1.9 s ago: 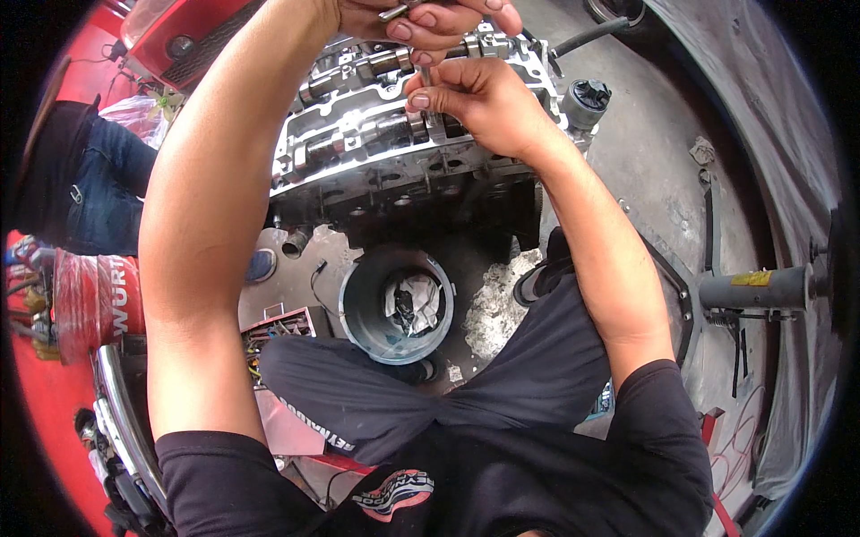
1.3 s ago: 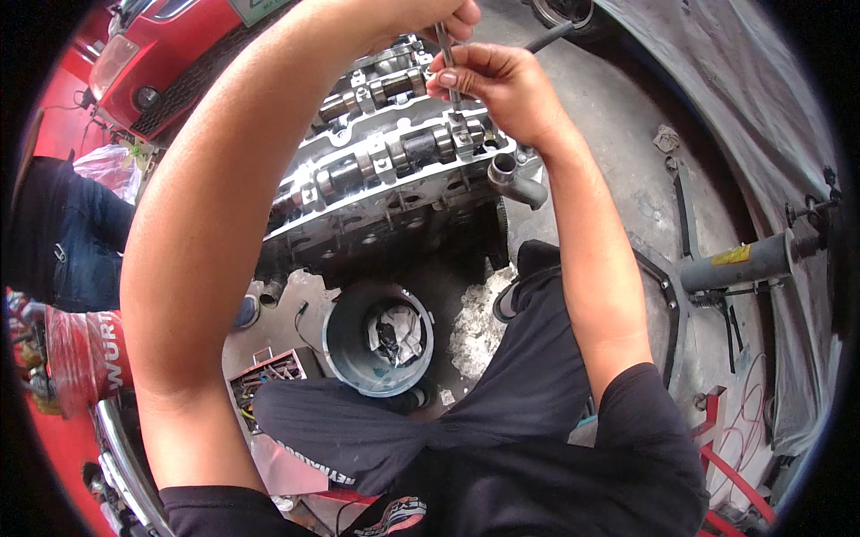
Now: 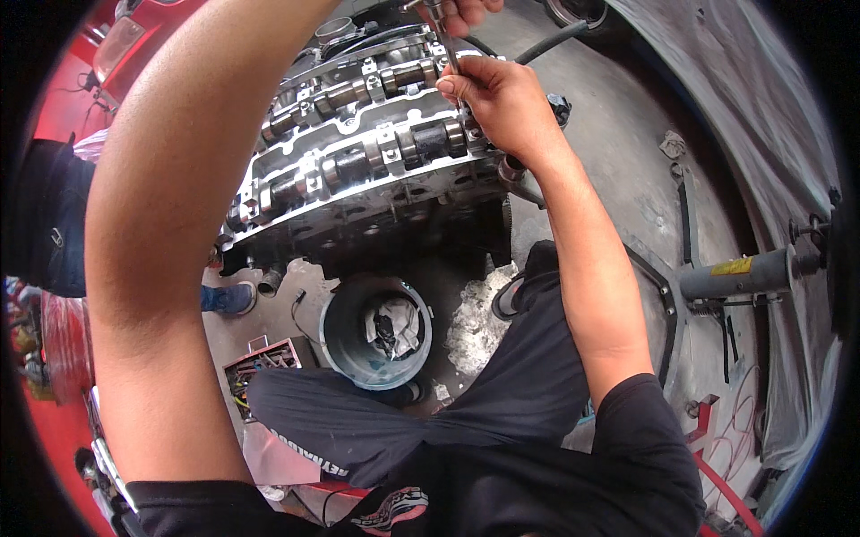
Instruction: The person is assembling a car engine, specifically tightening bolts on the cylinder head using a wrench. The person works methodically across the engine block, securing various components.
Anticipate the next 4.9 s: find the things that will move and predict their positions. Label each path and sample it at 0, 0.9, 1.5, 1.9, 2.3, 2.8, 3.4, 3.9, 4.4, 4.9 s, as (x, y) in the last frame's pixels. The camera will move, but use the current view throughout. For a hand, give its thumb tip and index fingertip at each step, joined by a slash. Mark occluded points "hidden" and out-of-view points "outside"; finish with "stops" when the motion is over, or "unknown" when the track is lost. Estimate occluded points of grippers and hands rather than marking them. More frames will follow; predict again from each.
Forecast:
metal T-handle socket wrench: (446, 46) (467, 100) (559, 91) (466, 71) (462, 68) (468, 79) (485, 49) (453, 49) (468, 51) (489, 109)
left hand: (500, 3)/(500, 15) (480, 32)/(475, 12) (564, 45)/(548, 43) (347, 1)/(444, 7) outside outside/(524, 3) outside outside outside (513, 31)/(506, 33)
right hand: (439, 85)/(449, 74) (454, 116)/(448, 104) (486, 117)/(475, 96) (453, 114)/(458, 103) (450, 112)/(458, 100) (452, 118)/(461, 105) (470, 72)/(464, 69) (444, 81)/(442, 78) (458, 90)/(449, 85) (471, 110)/(465, 96)

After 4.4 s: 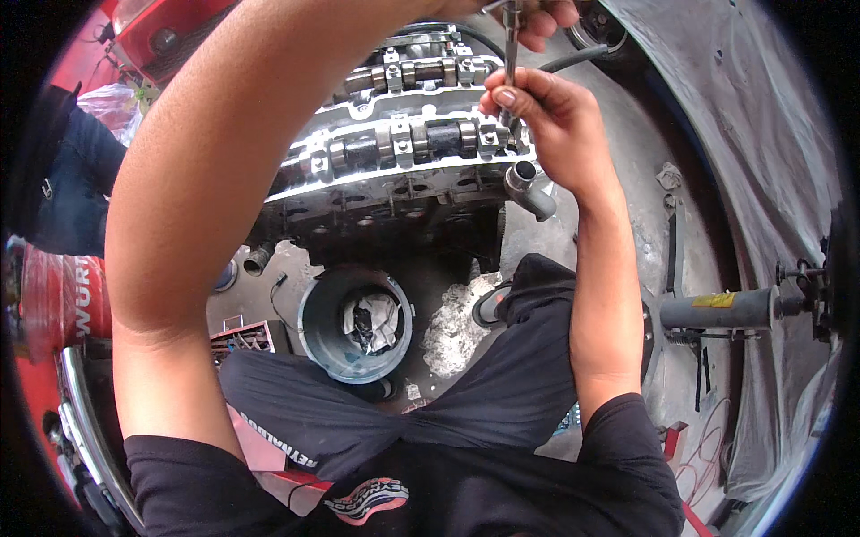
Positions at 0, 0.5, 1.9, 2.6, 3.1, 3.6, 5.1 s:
metal T-handle socket wrench: (511, 56) (518, 116) (300, 23) (293, 52) (314, 62) (311, 82) (328, 84)
left hand: outside/(559, 13) (556, 46)/(548, 47) outside (241, 78)/(259, 35) (317, 19)/(340, 27) (303, 33)/(309, 28) (279, 43)/(287, 44)
right hand: (493, 92)/(484, 86) (502, 113)/(497, 99) (326, 67)/(328, 58) (311, 95)/(309, 90) (311, 110)/(311, 97) (316, 109)/(318, 105) (337, 125)/(333, 117)

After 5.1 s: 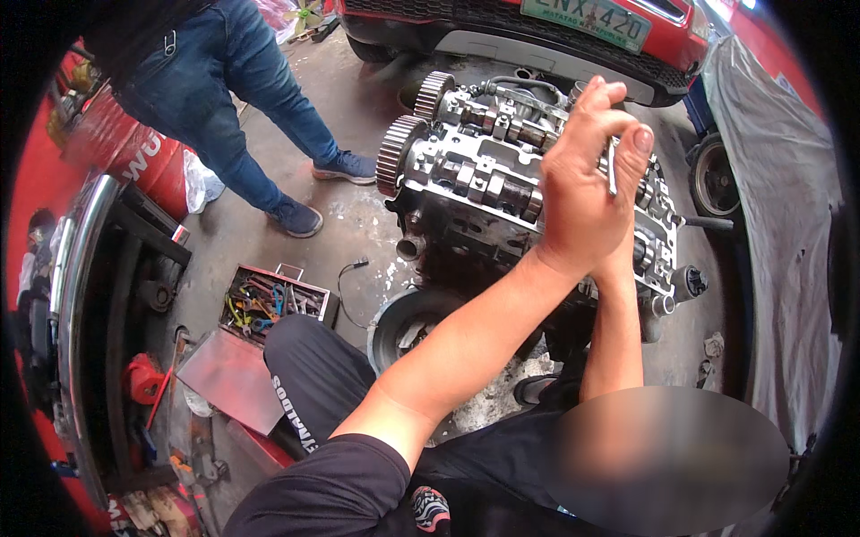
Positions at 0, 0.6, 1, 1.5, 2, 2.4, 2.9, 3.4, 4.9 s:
metal T-handle socket wrench: (611, 164) (593, 167) (586, 168) (592, 169) (657, 170) (654, 172) (638, 161) (672, 196) (661, 186)
left hand: (647, 129)/(633, 125) (601, 102)/(629, 136) (569, 54)/(598, 112) (586, 50)/(616, 104) (686, 124)/(704, 135) (663, 114)/(679, 124) (694, 151)/(684, 153) (710, 191)/(721, 187) (648, 126)/(663, 126)
right hand: (570, 186)/(566, 176) (616, 219)/(625, 174) (619, 211)/(622, 186) (645, 204)/(642, 184) (631, 181)/(624, 173) (626, 183)/(620, 176) (616, 188)/(614, 187) (635, 191)/(631, 179) (651, 178)/(639, 169)

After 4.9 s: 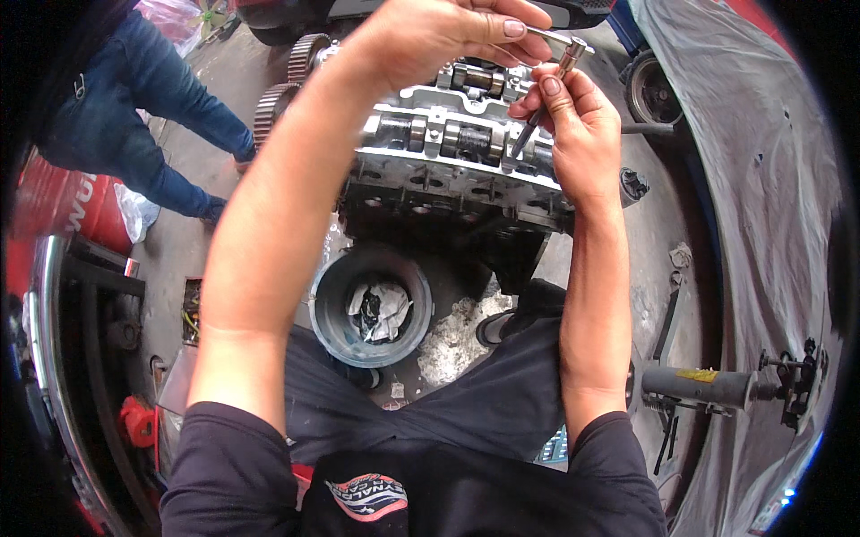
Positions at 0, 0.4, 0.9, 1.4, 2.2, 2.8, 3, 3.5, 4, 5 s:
metal T-handle socket wrench: (554, 83) (561, 89) (557, 86) (398, 14) (369, 82) (363, 66) (361, 61) (355, 46) (330, 55) (575, 52)
left hand: (514, 21)/(538, 20) (580, 13)/(586, 31) (630, 69)/(623, 70) outside (414, 39)/(430, 27) (355, 41)/(364, 24) (361, 45)/(368, 24) outside/(330, 3) outside/(297, 18) outside
right hand: (541, 77)/(528, 73) (542, 89)/(529, 91) (537, 93)/(525, 98) (377, 28)/(374, 29) (371, 55)/(368, 62) (351, 86)/(349, 80) (357, 105)/(355, 105) (341, 86)/(350, 85) (330, 91)/(343, 89) (558, 82)/(552, 78)

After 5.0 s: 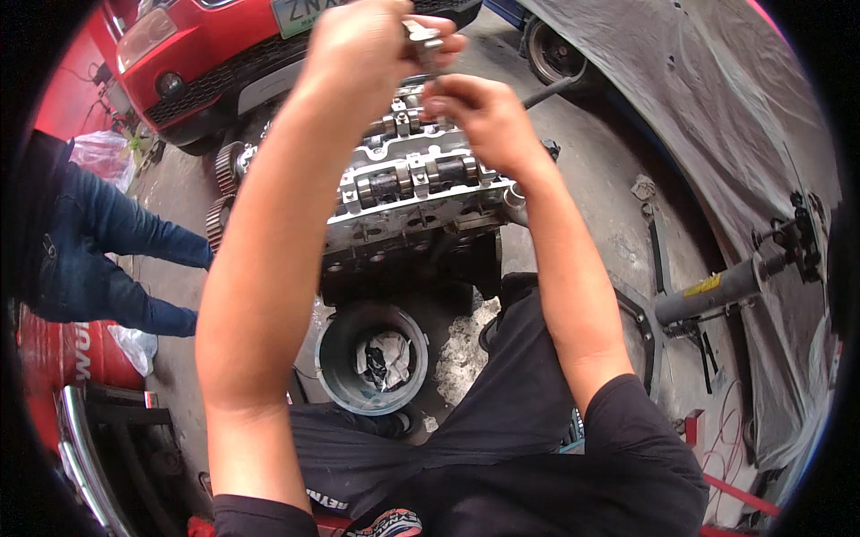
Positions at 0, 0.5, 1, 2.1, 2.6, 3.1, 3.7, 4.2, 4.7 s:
metal T-handle socket wrench: (431, 70) (485, 92) (489, 95) hidden (594, 134) (509, 101) (514, 77) (489, 85) (348, 114)
left hand: (395, 2)/(418, 16) (446, 34)/(470, 41) (531, 61)/(533, 76) (542, 108)/(540, 102) (571, 130)/(574, 124) (461, 38)/(515, 52) (453, 53)/(459, 52) (507, 19)/(516, 36) (299, 48)/(307, 53)
right hand: (431, 102)/(427, 100) (473, 115)/(468, 114) (479, 125)/(475, 122) (505, 146)/(501, 139) (511, 138)/(515, 115) (491, 138)/(497, 132) (499, 144)/(503, 137) (458, 123)/(466, 119) (343, 144)/(347, 143)

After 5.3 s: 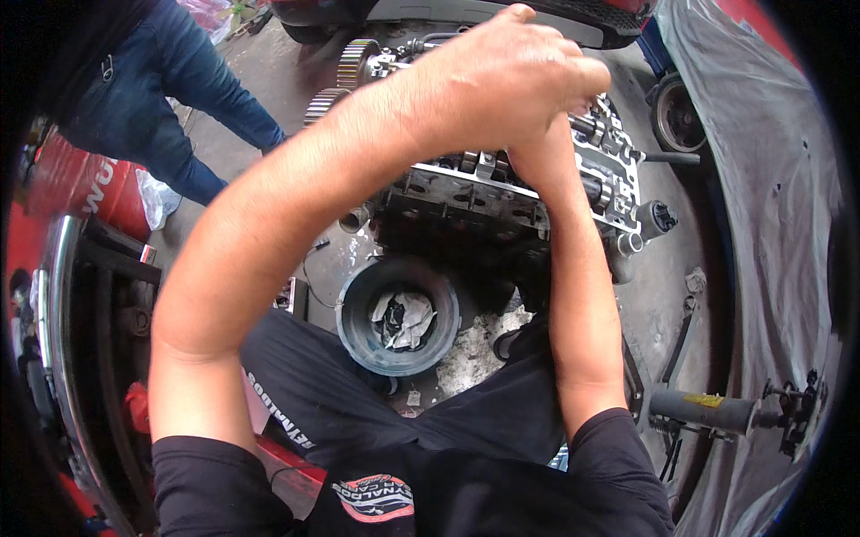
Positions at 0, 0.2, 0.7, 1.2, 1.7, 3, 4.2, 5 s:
metal T-handle socket wrench: (573, 88) (592, 93) (559, 111) (521, 110) (530, 79) (588, 136) (619, 133) (635, 123)
left hand: (575, 94)/(582, 88) (576, 94)/(585, 83) (552, 110)/(573, 88) (533, 118)/(552, 85) outside/(515, 9) (664, 117)/(665, 107) (658, 148)/(662, 115) (620, 38)/(641, 68)
right hand: (492, 108)/(501, 79) (490, 105)/(508, 65) (514, 109)/(508, 99) (504, 118)/(503, 100) (500, 122)/(499, 117) (583, 132)/(577, 128) (585, 144)/(585, 139) (579, 150)/(580, 143)

